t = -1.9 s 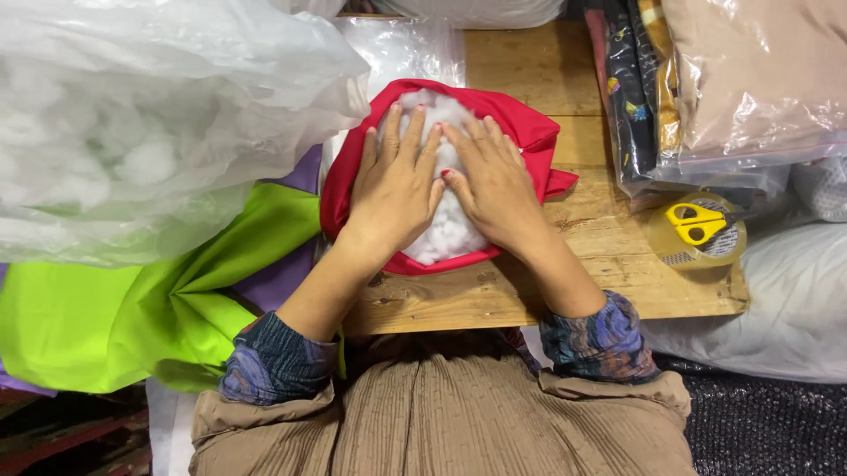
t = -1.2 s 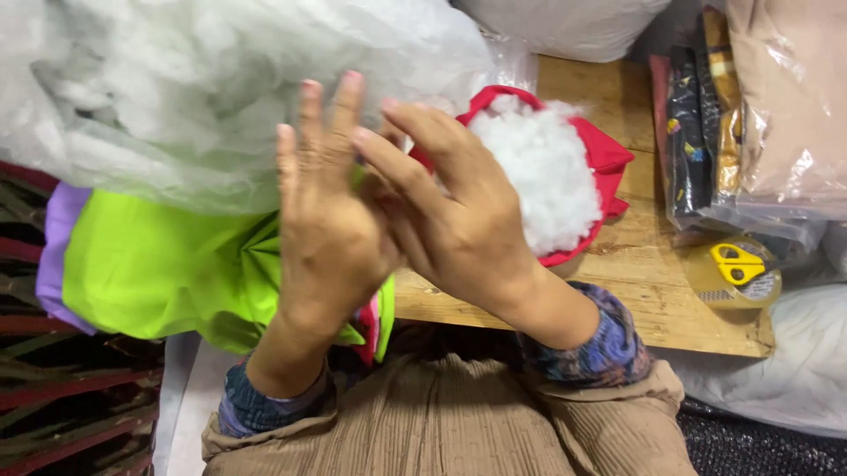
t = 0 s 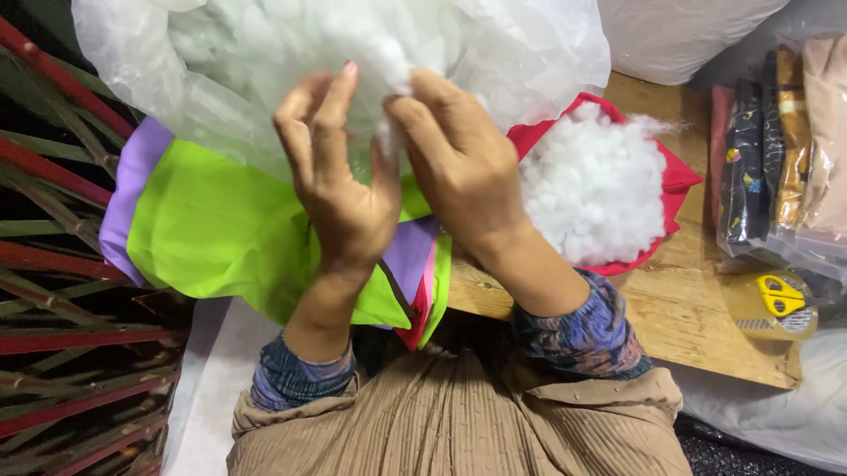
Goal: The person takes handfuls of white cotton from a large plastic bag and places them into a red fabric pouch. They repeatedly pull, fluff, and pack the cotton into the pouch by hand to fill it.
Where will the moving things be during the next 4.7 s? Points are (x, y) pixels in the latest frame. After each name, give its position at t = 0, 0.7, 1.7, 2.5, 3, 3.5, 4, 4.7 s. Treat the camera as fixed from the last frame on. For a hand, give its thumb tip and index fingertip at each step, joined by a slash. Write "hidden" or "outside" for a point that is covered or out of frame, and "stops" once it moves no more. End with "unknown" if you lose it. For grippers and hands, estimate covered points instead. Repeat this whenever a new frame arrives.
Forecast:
handful of white cotton: (375, 77) (471, 116) (692, 104) (666, 149) (664, 144) (677, 138) (670, 134) (657, 152)
left hand: (382, 116)/(350, 72) (443, 98)/(476, 79) (717, 108)/(714, 54) (630, 161)/(635, 153) (615, 141)/(649, 137) (639, 147)/(663, 115) (676, 164)/(726, 98) (675, 177)/(687, 158)
right hand: (402, 114)/(399, 96) (457, 143)/(463, 99) (697, 131)/(742, 42) (662, 156)/(677, 123) (814, 134)/(812, 124) (790, 108)/(782, 114) (691, 142)/(698, 130) (696, 141)/(719, 96)

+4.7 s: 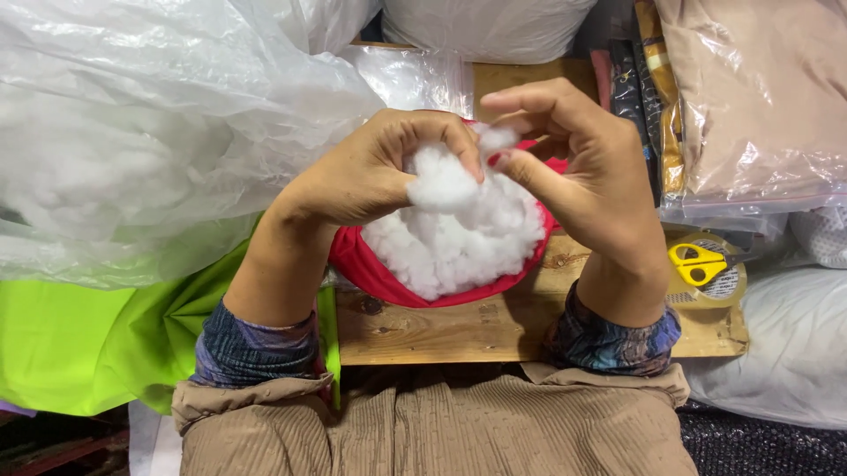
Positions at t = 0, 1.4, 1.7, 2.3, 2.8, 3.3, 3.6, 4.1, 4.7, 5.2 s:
handful of white cotton: (447, 180) (425, 126) (427, 117) (429, 130) (438, 104) (450, 130) (443, 141) (419, 145) (424, 139) (422, 156)
left hand: (470, 204)/(475, 181) (453, 159)/(427, 123) (464, 139)/(431, 128) (460, 161)/(426, 133) (462, 111)/(468, 82) (475, 151)/(470, 116) (472, 168)/(442, 144) (456, 161)/(427, 146) (474, 166)/(445, 148) (449, 182)/(436, 164)
right hand: (492, 155)/(490, 105) (635, 169)/(649, 166) (480, 199)/(501, 194) (512, 180)/(521, 173) (533, 232)/(536, 189) (506, 139)/(506, 140) (528, 134)/(517, 136) (620, 136)/(624, 125) (500, 174)/(501, 177) (571, 143)/(572, 135)

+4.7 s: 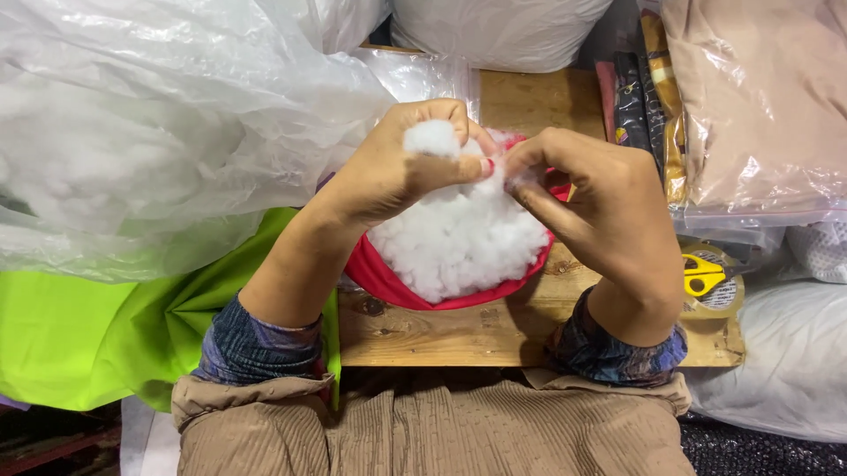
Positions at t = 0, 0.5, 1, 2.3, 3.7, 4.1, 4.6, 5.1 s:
handful of white cotton: (439, 143) (436, 159) (444, 158) (405, 171) (428, 173) (395, 173) (429, 189) (394, 171)
left hand: (488, 170)/(459, 152) (460, 186)/(449, 167) (478, 178)/(449, 157) (451, 175)/(416, 168) (440, 183)/(413, 171) (430, 177)/(406, 172) (444, 190)/(422, 188) (424, 178)/(408, 159)
right hand: (512, 179)/(513, 182) (583, 151)/(585, 143) (487, 181)/(487, 155) (518, 199)/(514, 147) (510, 178)/(516, 178) (625, 169)/(677, 133) (479, 196)/(443, 157) (563, 180)/(566, 165)

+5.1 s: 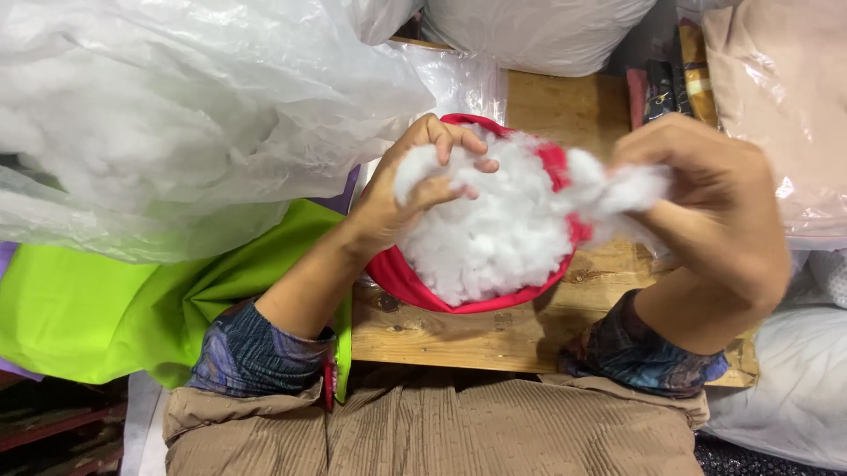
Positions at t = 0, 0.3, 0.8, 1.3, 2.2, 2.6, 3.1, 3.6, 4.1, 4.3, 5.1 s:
handful of white cotton: (430, 172) (462, 182) (455, 196) (605, 167) (498, 166) (475, 168) (495, 179) (481, 185) (618, 161) (692, 145) (483, 173)
left hand: (461, 182)/(445, 160) (440, 200)/(447, 162) (471, 195)/(452, 172) (466, 173)/(449, 147) (459, 204)/(473, 121) (460, 158)/(460, 159) (480, 200)/(481, 156) (478, 193)/(473, 183) (478, 192)/(471, 181) (472, 178)/(475, 158) (469, 184)/(472, 109)
right hand: (604, 192)/(608, 177) (533, 200)/(537, 190) (485, 218)/(474, 193) (591, 168)/(600, 150) (516, 192)/(528, 178) (509, 206)/(507, 192) (529, 195)/(537, 188) (506, 185)/(502, 175) (603, 148)/(615, 143) (663, 141)/(683, 117) (513, 202)/(485, 133)

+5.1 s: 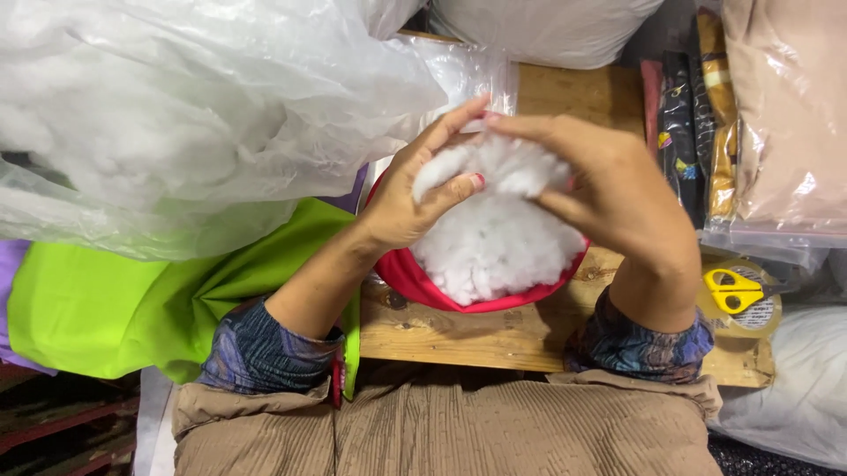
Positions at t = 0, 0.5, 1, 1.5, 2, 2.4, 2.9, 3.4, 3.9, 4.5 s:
handful of white cotton: (492, 168) (526, 160) (505, 168) (502, 189) (533, 193) (498, 210) (524, 172) (711, 252) hidden hidden
left hand: (479, 179)/(482, 101) (458, 143)/(485, 108) (485, 180)/(479, 158) (484, 185)/(478, 170) (481, 175)/(484, 197) (461, 211)/(473, 134) (483, 172)/(481, 173) (459, 149)/(454, 156) (459, 242)/(445, 201) (464, 224)/(462, 177)
right hand: (523, 197)/(495, 126) (548, 175)/(554, 151) (524, 174)/(531, 152) (527, 209)/(520, 201) (545, 211)/(546, 195) (528, 219)/(486, 199) (506, 178)/(504, 159) (729, 332)/(710, 216) (474, 241)/(459, 192) (483, 199)/(485, 157)

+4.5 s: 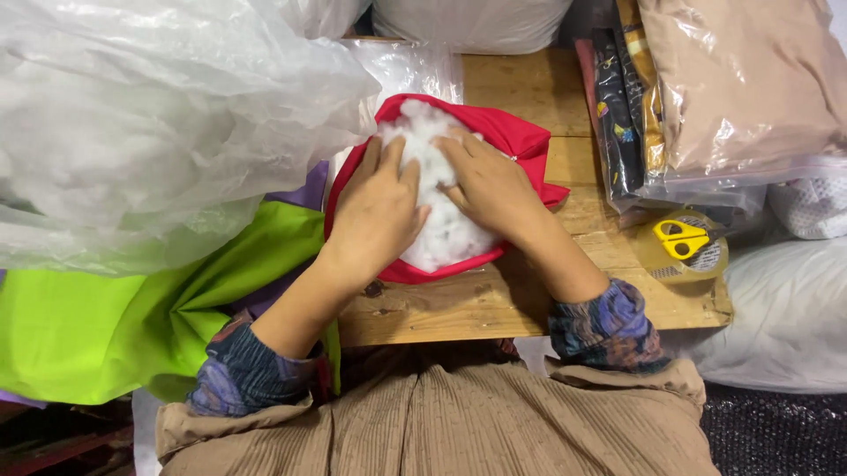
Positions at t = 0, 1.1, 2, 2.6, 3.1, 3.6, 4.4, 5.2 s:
handful of white cotton: hidden hidden hidden hidden (215, 190) (325, 157) (479, 75) (461, 111)
left hand: (423, 210)/(413, 165) (455, 203)/(456, 138) (340, 242)/(313, 193) (84, 190)/(34, 159) (182, 196)/(240, 168) (317, 156)/(325, 155) (486, 77)/(495, 82) (452, 129)/(427, 132)
right hand: (437, 184)/(434, 145) (458, 183)/(450, 127) (348, 234)/(319, 174) (129, 158)/(78, 139) (240, 254)/(213, 253) (337, 217)/(336, 213) (482, 89)/(487, 87) (549, 105)/(556, 76)

